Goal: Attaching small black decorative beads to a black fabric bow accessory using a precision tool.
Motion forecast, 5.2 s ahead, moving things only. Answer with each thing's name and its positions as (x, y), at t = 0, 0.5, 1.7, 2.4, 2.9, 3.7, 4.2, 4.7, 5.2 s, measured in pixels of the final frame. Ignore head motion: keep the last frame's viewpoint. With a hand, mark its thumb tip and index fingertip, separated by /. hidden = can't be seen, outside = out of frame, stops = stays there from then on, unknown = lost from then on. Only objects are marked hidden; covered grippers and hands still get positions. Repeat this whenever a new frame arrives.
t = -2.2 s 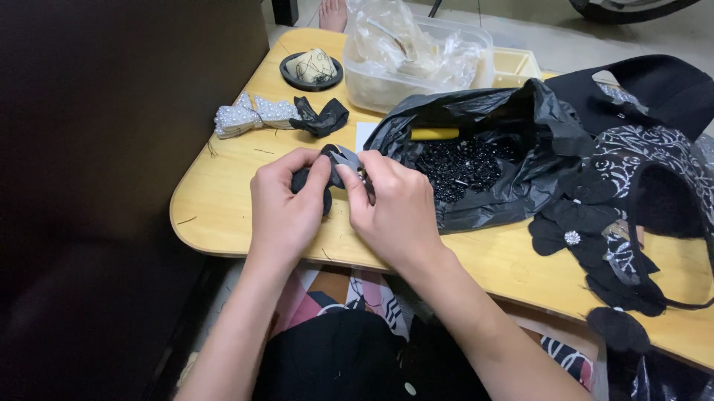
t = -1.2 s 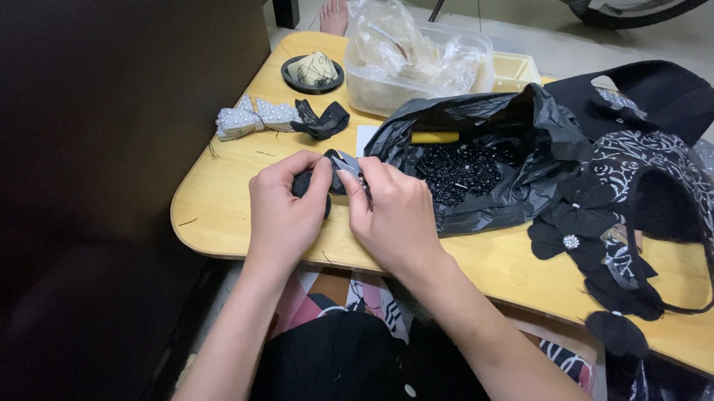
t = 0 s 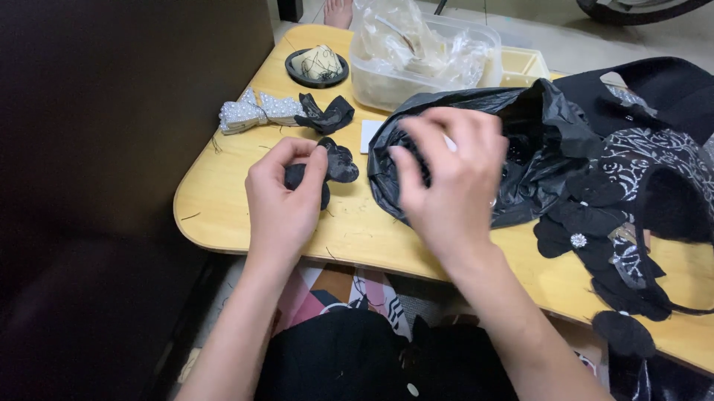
small black fabric bow piece: (328, 169) (337, 179) (338, 189) stops
metal thread snips: (412, 168) (466, 170) (466, 170) (466, 170) (466, 170) (471, 158) (473, 153) (371, 173) (370, 177)
left hand: (323, 154)/(327, 156) (335, 166)/(339, 163) (333, 169)/(337, 176) (328, 160)/(342, 180) (330, 165)/(342, 181) (331, 158)/(342, 173) stops
right hand: (399, 152)/(401, 127) (352, 163)/(352, 157) (355, 179)/(347, 169) (394, 129)/(395, 134) (350, 162)/(360, 178) (453, 164)/(456, 168) (489, 148)/(485, 151) (361, 177)/(360, 174) (360, 179)/(364, 176)

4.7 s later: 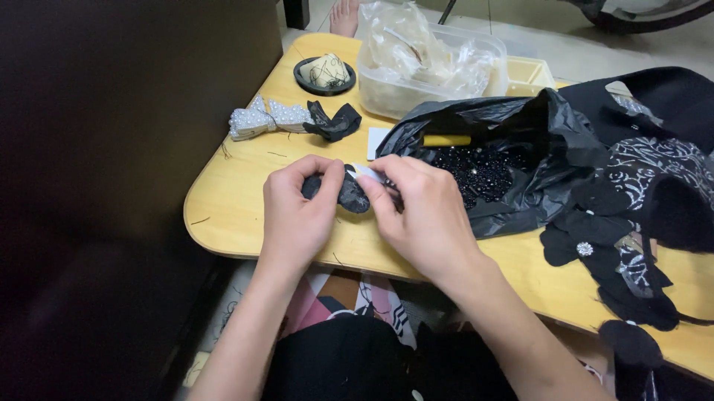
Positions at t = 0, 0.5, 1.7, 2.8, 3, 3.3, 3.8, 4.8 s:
metal thread snips: (377, 178) (375, 182) (369, 185) (360, 184) (357, 184) (358, 184) (361, 186) (363, 172)

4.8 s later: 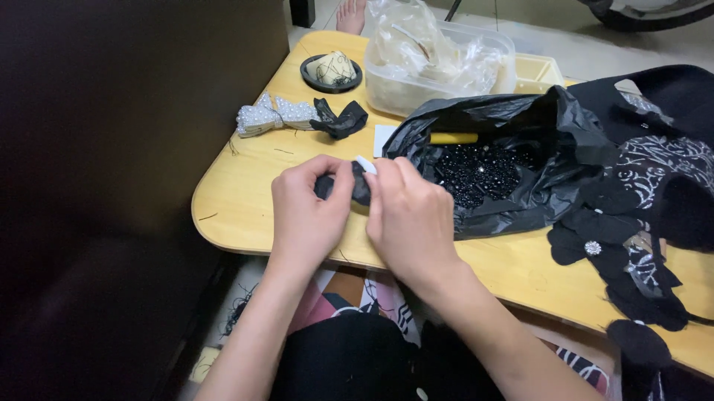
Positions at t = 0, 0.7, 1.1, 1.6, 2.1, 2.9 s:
metal thread snips: (370, 169) (486, 195) (486, 195) (486, 195) (446, 190) (387, 182)
right hand: (369, 175)/(375, 168) (364, 164)/(360, 165) (360, 160)/(366, 172) (385, 162)/(387, 164) (475, 154)/(474, 164) (375, 183)/(392, 185)

